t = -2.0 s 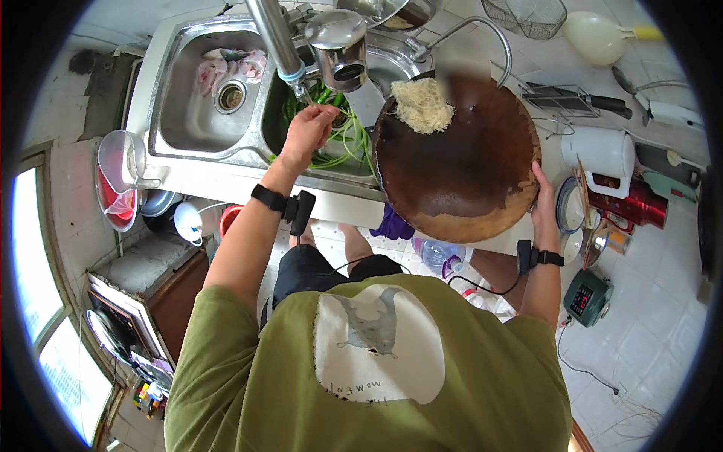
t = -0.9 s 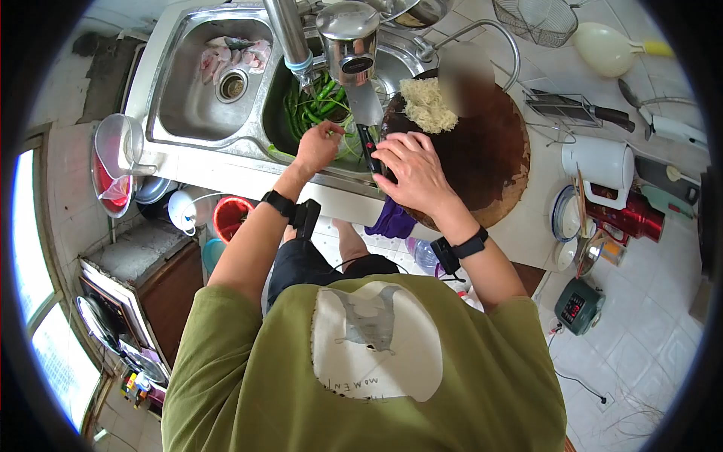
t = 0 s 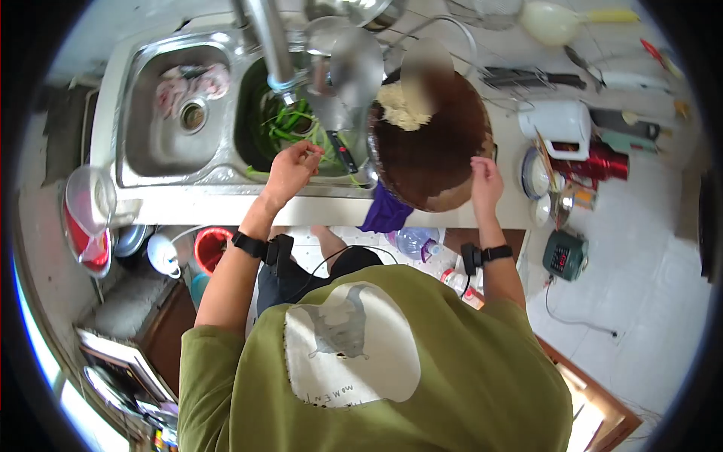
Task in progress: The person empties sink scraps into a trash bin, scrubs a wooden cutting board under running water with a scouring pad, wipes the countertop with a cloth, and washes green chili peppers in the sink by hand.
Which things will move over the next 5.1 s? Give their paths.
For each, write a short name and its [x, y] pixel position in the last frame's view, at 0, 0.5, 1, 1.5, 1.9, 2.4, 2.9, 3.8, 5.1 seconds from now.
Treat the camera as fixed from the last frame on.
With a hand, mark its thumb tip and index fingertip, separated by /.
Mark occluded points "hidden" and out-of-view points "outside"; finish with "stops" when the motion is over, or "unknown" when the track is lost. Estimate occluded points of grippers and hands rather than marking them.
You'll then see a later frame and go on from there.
round wooden cutting board: [432, 142] [433, 140] [441, 138] [433, 147] [446, 151] [455, 147] stops
purple cloth: [385, 211] [385, 211] [385, 211] [385, 211] [390, 204] [289, 192] [280, 193] [289, 195] [289, 195]
steel faucet lever: hidden hidden hidden hidden hidden hidden [254, 24] [256, 13] [270, 15]
left hand: [318, 156]/[322, 154] [422, 120]/[419, 118] [420, 118]/[419, 115] [419, 130]/[412, 126] [388, 217]/[382, 207] [279, 203]/[268, 197] [246, 195]/[242, 190] [246, 159]/[245, 156] [286, 70]/[294, 77]
right hand: [479, 161]/[475, 159] [499, 156]/[493, 156] [509, 144]/[491, 143] [504, 153]/[490, 152] [510, 150]/[498, 149] [446, 139]/[436, 136] [266, 102]/[261, 102] [269, 37]/[241, 21] [298, 84]/[295, 76]

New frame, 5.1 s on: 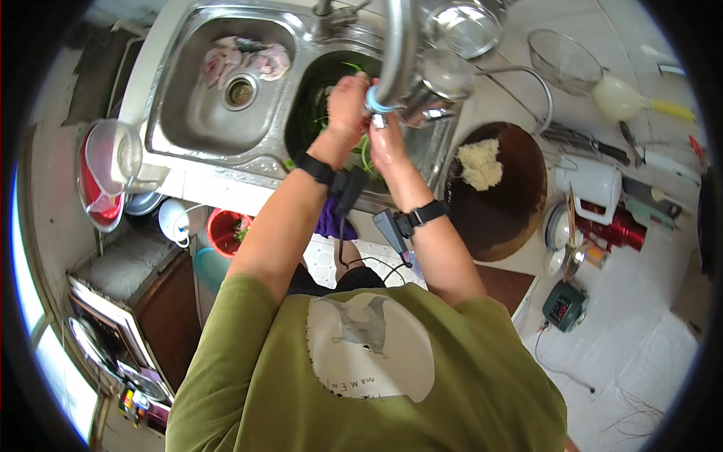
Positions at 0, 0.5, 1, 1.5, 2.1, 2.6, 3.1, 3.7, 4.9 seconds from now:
beige loofah scouring pad: [480, 164] [484, 161] [477, 157] [484, 149] [514, 209] [461, 154] [388, 94] stops
purple cloth: [333, 219] [333, 219] [333, 219] [333, 219] [333, 219] [333, 219] [333, 219] [323, 195] [308, 199]
peeled garlic cloves: hidden hidden hidden hidden [352, 127] [342, 133] [340, 104] hidden [507, 196]
left hand: [363, 76]/[370, 87] [381, 102]/[385, 104] [391, 121]/[390, 123] [374, 131]/[373, 119] [368, 117]/[373, 122] [336, 113]/[361, 117] [288, 113]/[312, 98] [328, 241]/[345, 213] [180, 235]/[175, 228]
right hand: [373, 95]/[368, 84] [480, 180]/[480, 167] [484, 172]/[490, 163] [479, 161]/[490, 148] [512, 216]/[521, 208] [413, 103]/[421, 86] [338, 79]/[328, 79] [508, 177]/[513, 171] [201, 170]/[206, 166]

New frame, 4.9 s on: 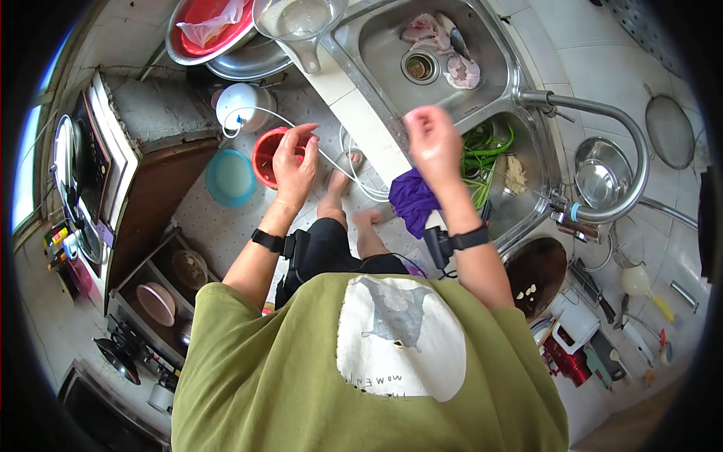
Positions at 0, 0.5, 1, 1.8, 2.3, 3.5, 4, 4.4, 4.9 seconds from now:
purple cloth: [413, 200] [413, 200] [420, 204] [418, 203] hidden [420, 192] [414, 162] [412, 156] [412, 156]
black-handled cleaver: [491, 203] [491, 203] [491, 203] [491, 203] [495, 196] hidden hidden hidden [546, 265]
left hand: [314, 139]/[314, 128] [383, 126]/[390, 115] [459, 184]/[464, 179] [459, 184]/[460, 178] unknown
right hand: [411, 116]/[416, 117] [477, 149]/[475, 143] [558, 142]/[560, 130] [557, 130]/[569, 119] [493, 201]/[501, 201] [565, 165]/[559, 150] [568, 116]/[568, 100] [565, 123]/[565, 107] [466, 162]/[472, 163]

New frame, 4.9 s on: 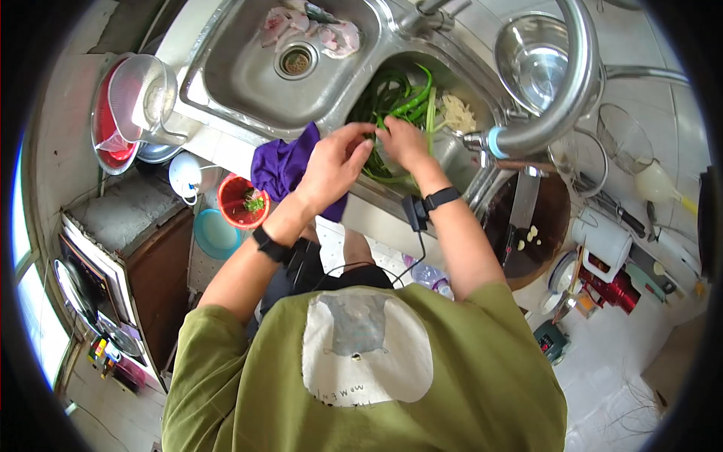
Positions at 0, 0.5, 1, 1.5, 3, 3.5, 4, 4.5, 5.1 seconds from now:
green chili peppers: [404, 102] [412, 99] [408, 107] [393, 112] [405, 97] [403, 92] [400, 105] [375, 108] [399, 114]
curved steel faucet spout with filter: [578, 79] [578, 79] [575, 75] [544, 45] stops
left hand: [365, 142]/[369, 130] [404, 99]/[416, 110] [417, 130]/[404, 141] [384, 148]/[377, 142] [376, 139]/[377, 129] [371, 132]/[377, 126] [411, 119]/[394, 90] [367, 117]/[373, 108] [401, 129]/[402, 125]
right hand: [379, 131]/[390, 128] [415, 144]/[413, 133] [519, 167]/[507, 146] [450, 60]/[457, 37] [371, 98]/[371, 104] [396, 81]/[390, 91] [408, 93]/[397, 92] [380, 112]/[404, 96] [427, 147]/[434, 140]

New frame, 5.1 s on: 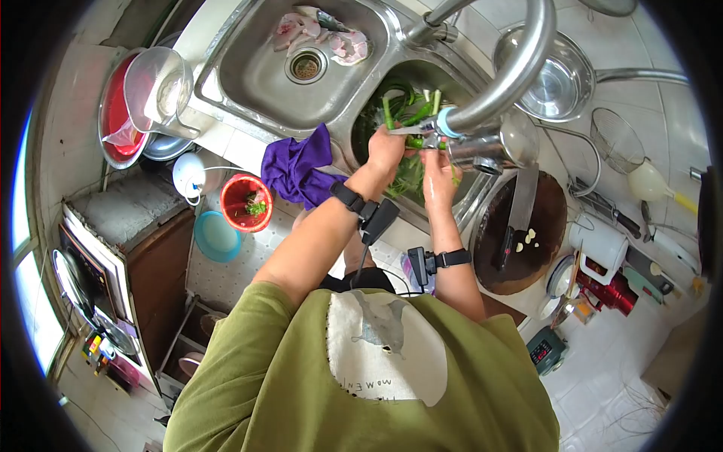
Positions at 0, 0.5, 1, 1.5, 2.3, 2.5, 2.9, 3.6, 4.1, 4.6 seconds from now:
beige loofah scouring pad: [454, 122] [454, 122] [454, 122] [454, 122] [454, 122] [454, 122] [454, 122] [454, 122] [454, 122] [442, 133]
green chili peppers: [404, 119] [477, 174] [485, 199] [467, 195] [459, 178] [442, 168] [457, 144] stops
long thin green stalks: [409, 172] [409, 172] [409, 172] [409, 172] [410, 181] [407, 177] [420, 179] stops
curved steel faucet spout with filter: [529, 59] [529, 59] [529, 59] [529, 59] [529, 59] [529, 59] [529, 59] [486, 76] [551, 81] [551, 81]
left hand: [406, 133]/[407, 129] [406, 139]/[399, 127] [426, 142]/[433, 146] [409, 132]/[408, 132] [406, 142]/[404, 139] [402, 138]/[395, 124] [389, 149]/[387, 124] [436, 167]/[476, 118] [460, 148]/[473, 114] [433, 139]/[427, 141]
right hand: [431, 150]/[437, 144] [477, 153]/[494, 146] [461, 172]/[466, 167] [454, 181]/[459, 158] [451, 162]/[458, 154] [434, 158]/[438, 153] [448, 157]/[452, 160] [473, 166]/[472, 179] [474, 131]/[465, 142] [453, 130]/[461, 131]

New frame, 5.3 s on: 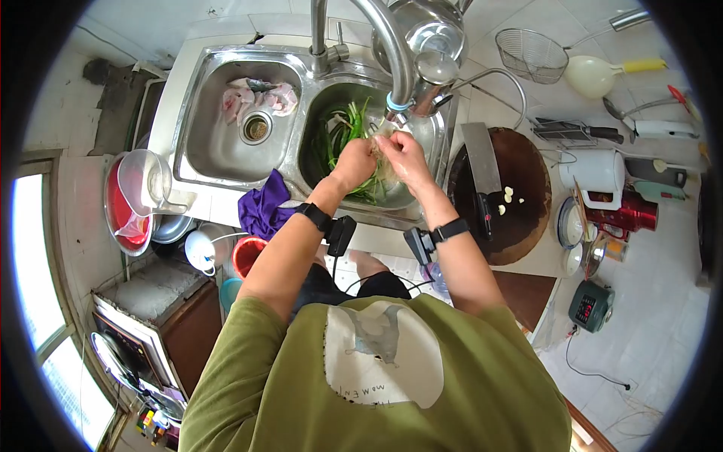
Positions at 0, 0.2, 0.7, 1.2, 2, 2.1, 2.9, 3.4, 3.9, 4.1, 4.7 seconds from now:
beige loofah scouring pad: [382, 162] [386, 163] [377, 166] [382, 157] [390, 143] [408, 137] hidden hidden hidden hidden hidden
small clear glass bowl: hidden hidden hidden hidden [379, 156] [386, 141] [370, 147] [372, 131] [378, 140] [385, 146] [376, 128]
left hand: [376, 153]/[378, 150] [378, 154]/[377, 155] [375, 153]/[377, 151] [370, 152]/[370, 150] [371, 132]/[379, 139] [362, 128]/[369, 137] [342, 136]/[357, 148] [341, 122]/[355, 130] [370, 116]/[381, 134] [364, 123]/[381, 123] [351, 127]/[367, 122]
right hand: [377, 140]/[385, 147] [383, 130]/[385, 141] [370, 117]/[372, 126] [358, 107]/[365, 116] [412, 114]/[396, 120] [427, 118]/[408, 117] [388, 121]/[384, 132] [393, 126]/[391, 130] [389, 123]/[395, 131] [397, 110]/[396, 115] [369, 135]/[363, 125]

